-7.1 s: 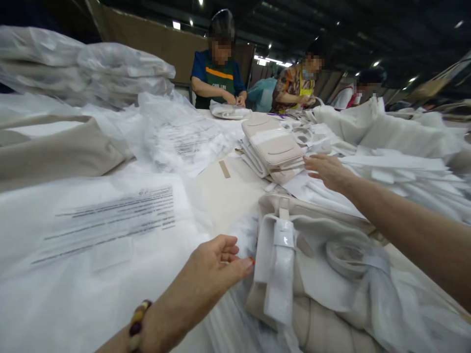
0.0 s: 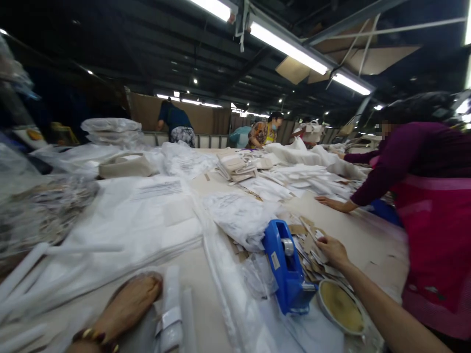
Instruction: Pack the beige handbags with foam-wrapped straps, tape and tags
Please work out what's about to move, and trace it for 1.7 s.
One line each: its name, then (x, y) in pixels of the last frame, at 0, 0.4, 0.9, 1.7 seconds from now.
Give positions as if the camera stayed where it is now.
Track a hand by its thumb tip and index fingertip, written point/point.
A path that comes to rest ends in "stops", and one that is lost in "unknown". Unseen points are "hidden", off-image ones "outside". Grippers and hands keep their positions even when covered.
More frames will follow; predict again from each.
beige handbag with foam-wrapped straps: (140, 335) (137, 335) outside (158, 340)
small cardboard strip: (313, 236) (327, 296) hidden hidden
left hand: (156, 286)/(160, 298) (158, 287)/(162, 296) (158, 286)/(161, 294) (165, 285)/(167, 289)
right hand: (317, 233)/(318, 237) (315, 287)/(310, 277) (342, 321)/(336, 305) (222, 259)/(217, 263)

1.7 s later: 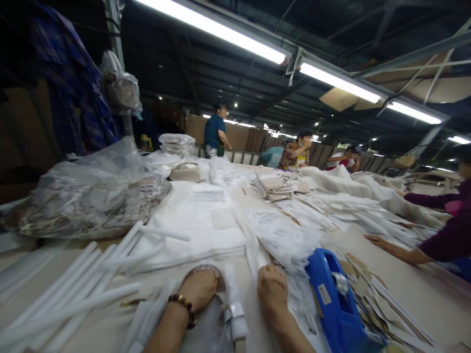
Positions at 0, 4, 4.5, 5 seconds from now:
beige handbag with foam-wrapped straps: (210, 333) hidden hidden (173, 338)
white foam wrapping strip: (256, 263) (187, 264) (178, 269) (190, 264)
right hand: (266, 275)/(260, 278) (197, 279)/(190, 288) (193, 287)/(186, 296) unknown

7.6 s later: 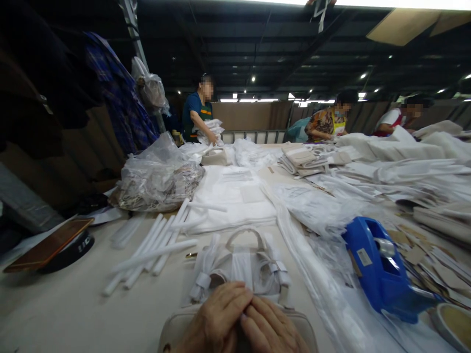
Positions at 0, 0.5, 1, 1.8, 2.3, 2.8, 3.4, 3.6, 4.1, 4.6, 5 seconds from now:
beige handbag with foam-wrapped straps: (238, 319) (238, 319) (238, 319) (242, 313) (243, 313) (245, 313) (248, 315) (246, 314) (247, 316) (244, 315) (245, 326)
white foam wrapping strip: (241, 272) (242, 286) (243, 296) (240, 301) (237, 303) (237, 302) (236, 304) (235, 304) (237, 302) stops
left hand: (232, 320)/(255, 299) (236, 322)/(249, 304) (233, 334)/(243, 320) (232, 334)/(244, 320) (229, 326)/(242, 317) (229, 324)/(241, 318) (229, 323)/(241, 316) (227, 326)/(240, 317) (231, 322)/(241, 315) (232, 327)/(243, 317) (236, 331)/(245, 324)
right hand: (257, 335)/(244, 323) (261, 339)/(247, 347) (265, 338)/(247, 335) (264, 277)/(262, 286) (264, 270)/(262, 284) (264, 285)/(263, 289) (255, 277)/(260, 279) (266, 261)/(265, 257) (262, 275)/(263, 281) (268, 298)/(261, 273) (255, 327)/(243, 306)

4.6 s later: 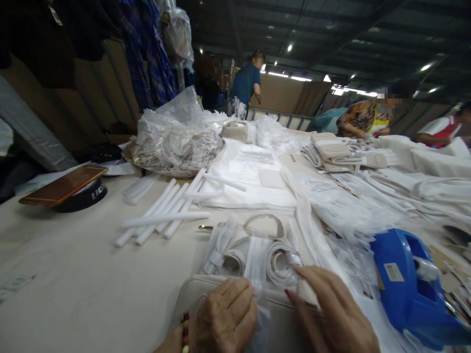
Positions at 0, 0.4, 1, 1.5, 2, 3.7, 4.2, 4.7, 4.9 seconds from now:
beige handbag with foam-wrapped straps: (254, 299) (251, 315) stops
white foam wrapping strip: (257, 289) (257, 290) (255, 300) (259, 310) (257, 321) outside outside outside outside
left hand: (253, 318)/(261, 306) (256, 322)/(262, 314) (236, 249)/(238, 261) (232, 270)/(246, 259) (252, 321)/(262, 302) outside/(261, 333) outside/(261, 334) outside/(264, 326) outside/(263, 325)
right hand: (294, 295)/(290, 268) (275, 321)/(262, 296) (271, 319)/(251, 300) (270, 328)/(252, 304) (268, 340)/(247, 338) unknown

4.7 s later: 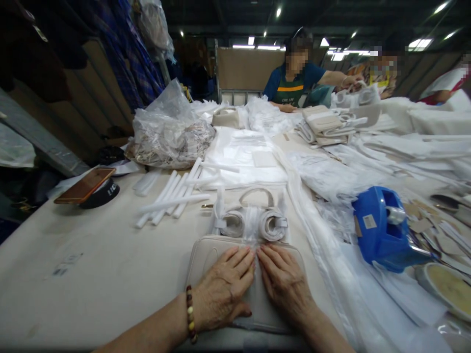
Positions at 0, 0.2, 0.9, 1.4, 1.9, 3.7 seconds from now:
white foam wrapping strip: (255, 284) (255, 287) (248, 299) (245, 299) (245, 300) (250, 249)
left hand: (253, 314)/(260, 264) (249, 316)/(259, 263) (248, 327)/(258, 266) (245, 327)/(257, 266) (252, 328)/(257, 263) (240, 281)/(246, 288)
right hand: (267, 261)/(257, 248) (274, 276)/(260, 263) outside outside outside (258, 250)/(251, 261)

